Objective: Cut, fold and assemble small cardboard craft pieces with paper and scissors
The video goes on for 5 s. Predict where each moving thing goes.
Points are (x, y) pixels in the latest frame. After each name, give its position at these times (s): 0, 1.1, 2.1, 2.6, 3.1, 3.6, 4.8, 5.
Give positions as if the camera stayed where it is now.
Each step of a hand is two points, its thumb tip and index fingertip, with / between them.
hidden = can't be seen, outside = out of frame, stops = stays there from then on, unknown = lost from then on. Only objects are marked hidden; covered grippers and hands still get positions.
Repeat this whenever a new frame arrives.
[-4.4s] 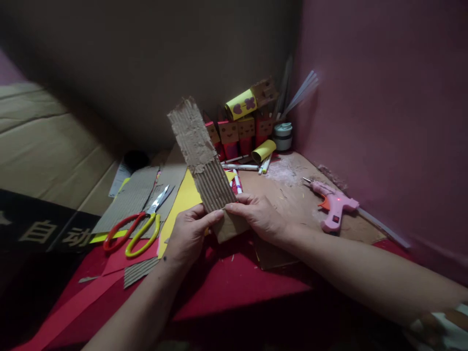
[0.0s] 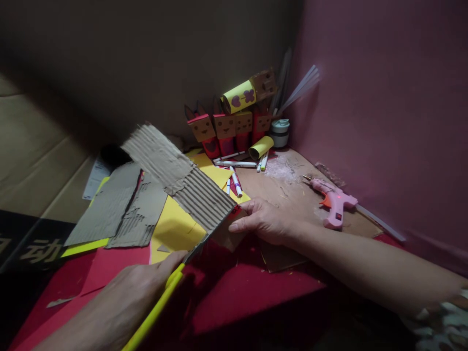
long corrugated cardboard strip: (180, 178) (200, 191) stops
small folded cardboard with red patch: (230, 232) (229, 225) (229, 212) (226, 215) (228, 214) (226, 207) stops
right hand: (231, 233)/(219, 222) (231, 228)/(219, 216) (225, 224)/(220, 225) (226, 226)/(218, 228) (236, 217)/(225, 202) (230, 212)/(227, 203) (229, 206)/(225, 206) (230, 203)/(231, 209)

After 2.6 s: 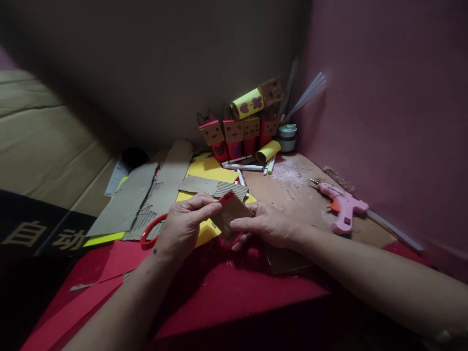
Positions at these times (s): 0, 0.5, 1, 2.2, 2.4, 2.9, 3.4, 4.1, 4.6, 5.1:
red and yellow handled scissors: (155, 229) (155, 229) (155, 229) (155, 229) (155, 229) (155, 229) (155, 229) (155, 229) (181, 222) (175, 238)
small folded cardboard with red patch: (232, 214) (234, 212) (232, 206) (235, 204) (235, 206) (233, 205) (238, 199) (234, 207) (235, 214) (236, 215)
left hand: (221, 205)/(221, 210) (219, 207)/(222, 192) (227, 213)/(227, 219) (241, 220)/(236, 219) (243, 222)/(235, 235) (249, 220)/(244, 231) (243, 225)/(242, 228) (234, 214)/(232, 214) (176, 231)/(182, 219) (171, 246)/(179, 224)
right hand: (232, 223)/(224, 226) (241, 215)/(231, 201) (236, 210)/(233, 202) (235, 205)/(231, 205) (237, 203)/(237, 209) (234, 203)/(235, 212) (240, 197)/(235, 193) (233, 215)/(223, 207) (234, 211)/(228, 209) (236, 211)/(231, 208)

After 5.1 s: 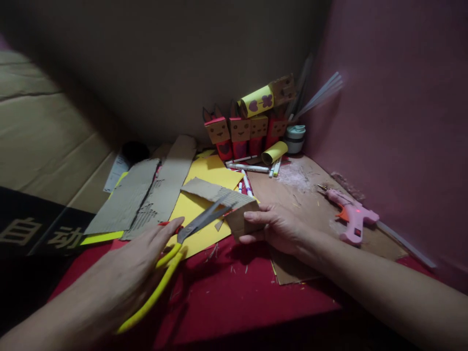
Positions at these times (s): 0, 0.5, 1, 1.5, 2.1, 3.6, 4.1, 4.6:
red and yellow handled scissors: (178, 244) (183, 249) (188, 250) (189, 253) hidden (188, 251) (181, 256) (184, 257)
left hand: (173, 252)/(182, 227) (171, 262)/(184, 229) (177, 262)/(188, 229) (186, 264)/(192, 233) unknown
right hand: (242, 218)/(237, 213) (243, 221)/(236, 212) (244, 224)/(233, 215) (243, 226)/(234, 219) (243, 227)/(235, 219) (241, 223)/(236, 216) (241, 223)/(236, 217) (244, 227)/(237, 221)

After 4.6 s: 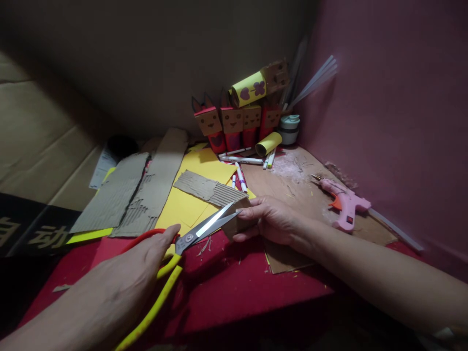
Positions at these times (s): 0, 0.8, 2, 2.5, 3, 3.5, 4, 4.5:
right hand: (236, 219)/(229, 213) (235, 206)/(225, 207) (234, 206)/(227, 211) (234, 205)/(227, 212) (234, 207)/(228, 214) (233, 208)/(229, 214) (233, 207)/(230, 214) (233, 211)/(229, 217)

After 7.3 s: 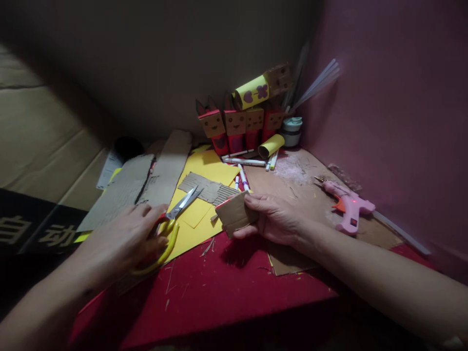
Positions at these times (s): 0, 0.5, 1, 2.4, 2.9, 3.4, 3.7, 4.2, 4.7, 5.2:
small folded cardboard with red patch: (235, 214) (239, 215) (226, 207) (218, 196) (232, 205) (240, 217) (238, 215) (238, 212) (238, 216) (236, 221)
left hand: (168, 226)/(173, 219) (232, 210)/(235, 218) (213, 195)/(216, 192) (212, 194)/(217, 187) (225, 203)/(232, 195) (229, 223)/(245, 213) (235, 218)/(244, 200) (237, 219)/(240, 196) (234, 210)/(235, 200) (232, 213)/(235, 220)
right hand: (240, 198)/(231, 203) (246, 191)/(229, 203) (246, 225)/(232, 183) (242, 221)/(231, 210) (236, 215)/(240, 194) (241, 200)/(236, 199) (240, 209)/(237, 199) (240, 212)/(236, 194) (242, 195)/(232, 206) (234, 211)/(235, 215)

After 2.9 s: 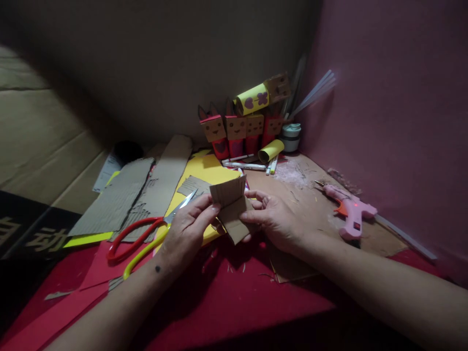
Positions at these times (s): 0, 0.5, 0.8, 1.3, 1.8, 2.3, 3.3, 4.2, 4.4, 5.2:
small folded cardboard with red patch: (233, 207) (242, 220) (239, 217) (239, 215) (239, 219) (237, 223) (231, 222) (234, 225) (235, 220) (230, 235)
left hand: (226, 204)/(233, 197) (230, 225)/(247, 216) (236, 220)/(246, 202) (238, 222)/(241, 198) (236, 212)/(236, 203) (233, 215)/(236, 222) (235, 210)/(229, 217) (238, 220)/(239, 206) (237, 219)/(238, 202) (236, 222)/(239, 231)
right hand: (238, 217)/(241, 197) (243, 202)/(237, 201) (242, 211)/(238, 201) (242, 214)/(238, 196) (243, 197)/(233, 208) (235, 213)/(236, 218) (232, 223)/(224, 219) (235, 229)/(228, 223) (236, 234)/(228, 219) (235, 251)/(221, 248)

